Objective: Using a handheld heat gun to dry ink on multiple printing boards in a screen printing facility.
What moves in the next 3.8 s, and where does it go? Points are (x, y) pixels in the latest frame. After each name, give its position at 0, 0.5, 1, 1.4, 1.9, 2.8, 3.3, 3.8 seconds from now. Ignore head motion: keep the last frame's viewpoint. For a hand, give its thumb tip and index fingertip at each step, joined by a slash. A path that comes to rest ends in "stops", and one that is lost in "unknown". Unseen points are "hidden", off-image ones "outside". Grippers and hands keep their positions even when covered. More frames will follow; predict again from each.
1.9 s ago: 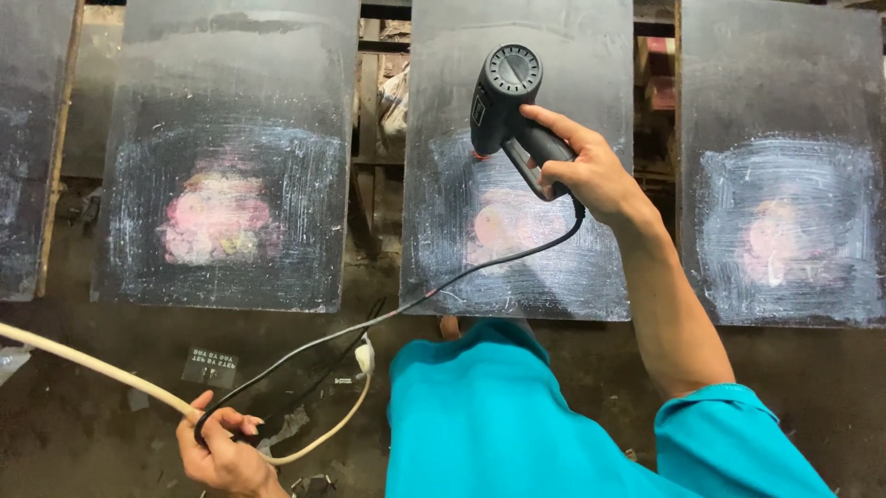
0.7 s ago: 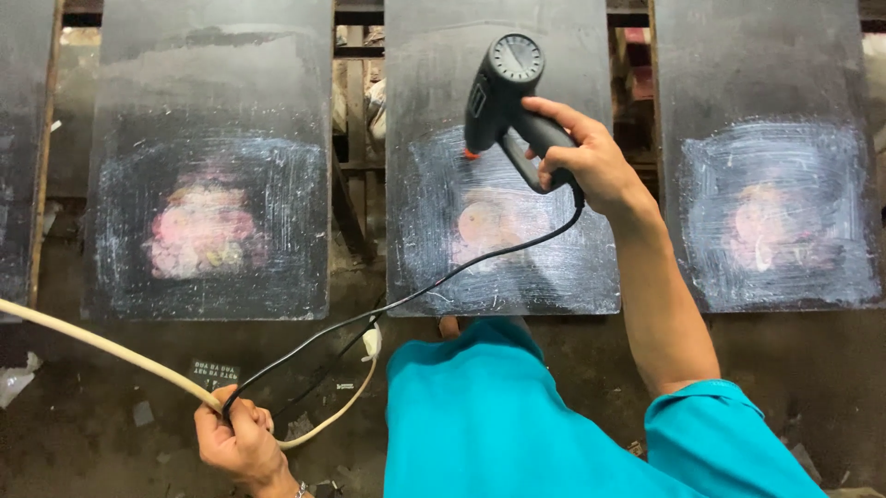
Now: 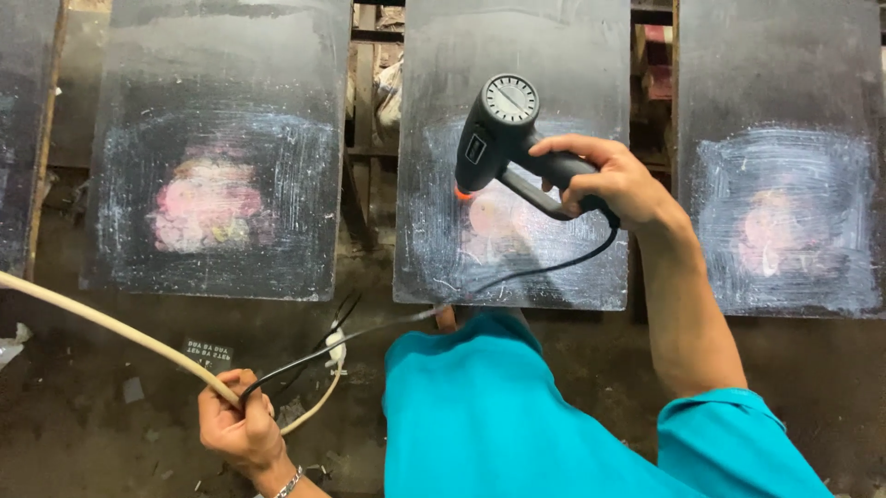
black heat gun: (512, 142) (467, 220) (484, 230) (487, 215) (505, 281) (530, 289) (520, 275) (531, 252)
cream extension cord: (216, 385) (219, 375) (224, 388) (228, 393) (243, 415) (253, 497) outside (258, 440)
left hand: (252, 383)/(248, 378) (259, 388)/(258, 379) (265, 401)/(261, 391) (279, 386)/(263, 397) (303, 405)/(265, 403) outside outside (267, 446)/(319, 457)
right hand: (569, 197)/(533, 155) (523, 275)/(486, 245) (540, 285)/(498, 253) (542, 269)/(503, 234) (568, 330)/(532, 301) (574, 327)/(550, 296) (572, 316)/(549, 287) (575, 305)/(556, 275)

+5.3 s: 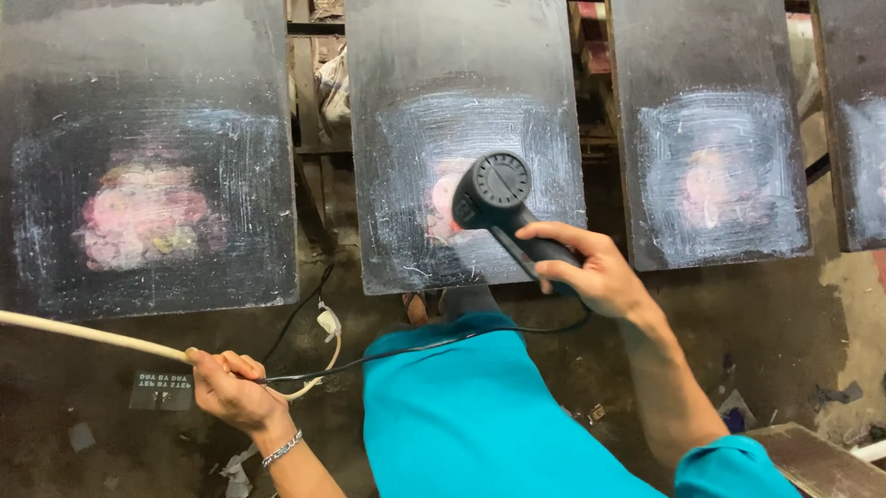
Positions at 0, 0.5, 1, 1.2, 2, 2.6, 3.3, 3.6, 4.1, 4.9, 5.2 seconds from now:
black heat gun: (508, 214) (529, 214) (533, 197) (536, 213) (513, 173) (518, 167) (508, 138) (493, 135) (495, 103) (480, 116) (480, 121)
cream extension cord: (177, 356) (188, 336) (164, 349) (163, 354) (181, 339) (179, 341) (162, 354) (152, 364) (173, 340) (182, 334) (194, 330)
left hand: (187, 351)/(233, 376) (199, 334)/(243, 366) (175, 348)/(224, 378) (173, 351)/(221, 381) (189, 337)/(237, 371) (189, 341)/(237, 368) (171, 355)/(221, 383) (161, 359)/(211, 391) (183, 339)/(226, 366) (191, 331)/(230, 361) (203, 329)/(237, 362)
right hand: (540, 269)/(523, 239) (568, 262)/(548, 234) (557, 260)/(547, 232) (566, 263)/(553, 235) (541, 229)/(528, 197) (547, 215)/(533, 186) (535, 190)/(523, 147) (524, 180)/(508, 143) (518, 162)/(507, 124) (515, 158)/(501, 127) (510, 163)/(492, 135)

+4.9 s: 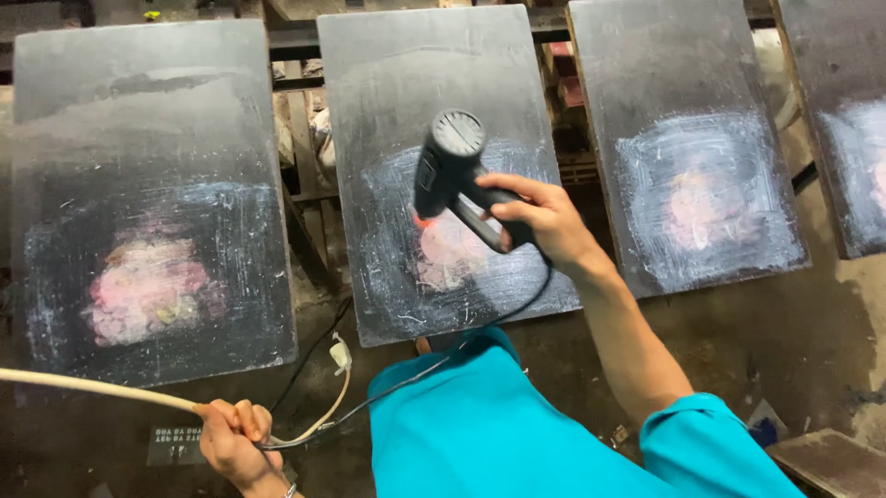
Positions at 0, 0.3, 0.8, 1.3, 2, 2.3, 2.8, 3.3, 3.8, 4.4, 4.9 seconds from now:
black heat gun: (457, 176) (457, 180) (457, 176) (495, 180) (503, 176) (505, 173) (504, 175) (499, 157) (506, 133) (420, 128) (481, 118)
cream extension cord: (190, 407) (201, 402) (196, 404) (218, 390) (239, 379) (236, 381) (230, 383) (229, 384) (214, 402) (204, 416) (215, 391)
left hand: (198, 403)/(237, 429) (209, 401)/(244, 430) (205, 402)/(240, 435) (229, 386)/(258, 421) (254, 381)/(283, 412) (248, 383)/(277, 415) (244, 381)/(274, 414) (242, 385)/(272, 419) (225, 400)/(261, 433) (217, 414)/(256, 445) (228, 391)/(262, 425)
right hand: (494, 212)/(478, 182) (490, 217)/(471, 191) (488, 223)/(471, 199) (523, 217)/(512, 195) (529, 225)/(521, 200) (528, 223)/(519, 198) (527, 220)/(516, 194) (522, 204)/(512, 179) (520, 175)/(513, 148) (443, 163)/(431, 136) (489, 156)/(481, 125)

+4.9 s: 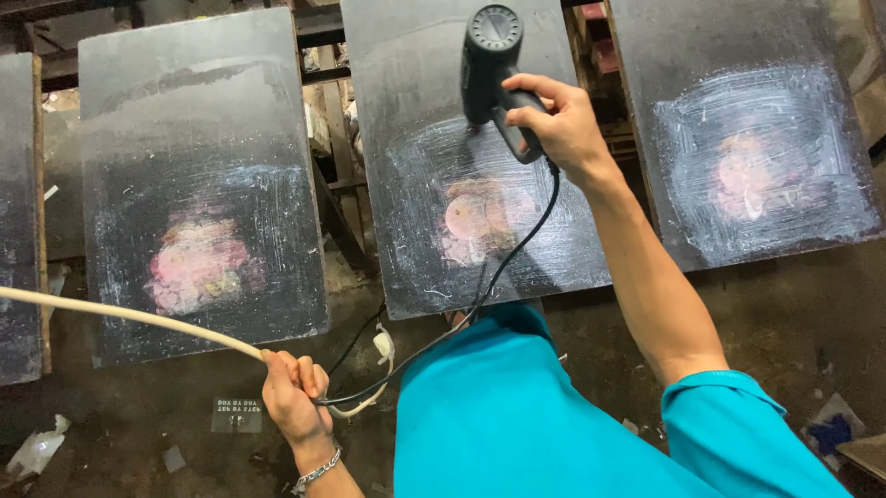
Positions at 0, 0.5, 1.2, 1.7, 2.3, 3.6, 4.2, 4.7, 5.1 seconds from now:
black heat gun: (497, 79) (474, 81) (571, 102) (563, 119) (573, 126) (579, 151) (561, 123) (556, 131) (567, 171)
cream extension cord: (252, 351) (249, 360) (291, 346) (303, 344) (312, 332) (312, 328) (302, 340) (290, 343) (285, 343)
left hand: (263, 352)/(294, 385) (260, 358)/(295, 389) (306, 333)/(333, 375) (326, 322)/(337, 371) (352, 312)/(332, 359) (347, 308)/(337, 354) (335, 318)/(327, 366) (322, 321)/(314, 369) (317, 319)/(310, 368)
right hand: (505, 119)/(498, 87) (494, 119)/(486, 90) (597, 140)/(587, 112) (590, 162)/(582, 128) (600, 170)/(591, 137) (603, 190)/(597, 161) (583, 167)/(575, 138) (578, 172)/(570, 141) (601, 213)/(590, 181)

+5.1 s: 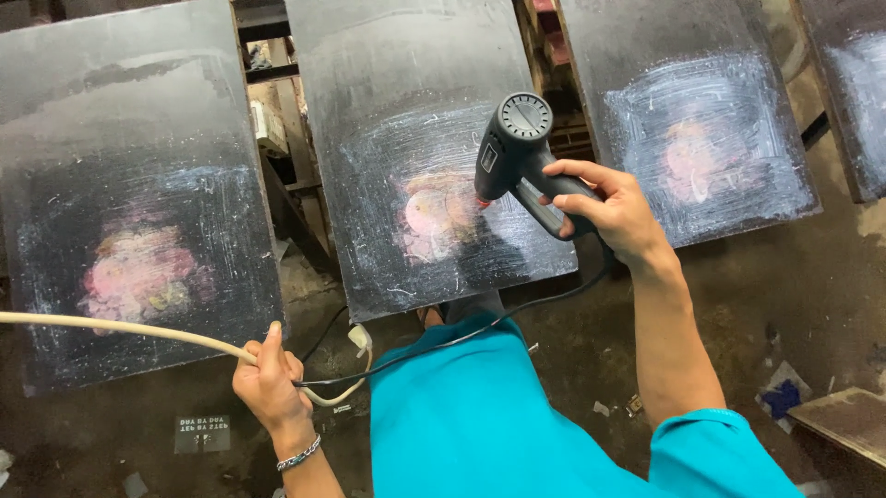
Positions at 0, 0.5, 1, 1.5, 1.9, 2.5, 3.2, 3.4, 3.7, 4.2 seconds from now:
black heat gun: (522, 160) (578, 116) (550, 147) (563, 196) (567, 226) (535, 260) (568, 265) (566, 242) (561, 258) (563, 185)
cream extension cord: (238, 353) (243, 342) (236, 347) (240, 350) (249, 332) (249, 340) (248, 342) (247, 342) (252, 342) (269, 356)
left hand: (273, 325)/(267, 377) (280, 317)/(273, 370) (271, 333)/(272, 372) (272, 323)/(270, 372) (283, 308)/(276, 358) (280, 314)/(275, 364) (281, 315)/(276, 364) (280, 316)/(276, 367) (283, 314)/(281, 362) (303, 331)/(298, 382)
right hand: (556, 200)/(545, 169) (595, 159)/(590, 129) (568, 200)/(565, 164) (586, 251)/(578, 221) (601, 280)/(593, 246) (581, 314)/(565, 284) (613, 314)/(599, 284) (599, 304)/(590, 272) (607, 314)/(596, 282) (594, 243)/(584, 210)

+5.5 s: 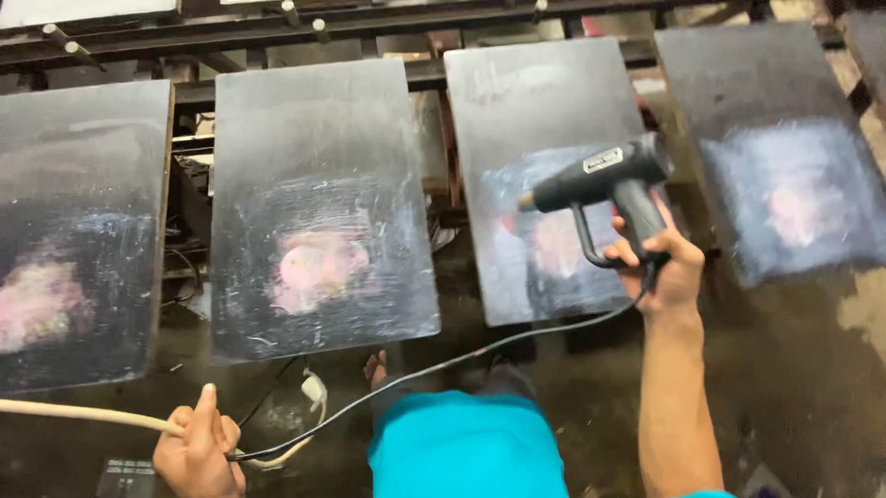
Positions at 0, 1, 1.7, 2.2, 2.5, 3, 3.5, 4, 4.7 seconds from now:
black heat gun: (609, 191) (585, 153) (552, 146) (552, 137) (570, 138) (603, 140) (609, 131) (632, 132) (621, 136)
cream extension cord: (163, 426) outside (244, 476) (255, 454) (260, 443) (284, 414) (285, 425) (280, 430) (292, 442)
left hand: (206, 388)/(197, 448) (317, 483)/outside (271, 442)/(291, 486) unknown
right hand: (649, 246)/(647, 193) (630, 199)/(599, 154) (596, 191)/(564, 148) (589, 184)/(568, 142) (609, 182)/(587, 140) (636, 186)/(619, 141) (642, 177)/(629, 132) (667, 182)/(649, 127) (656, 185)/(641, 147)

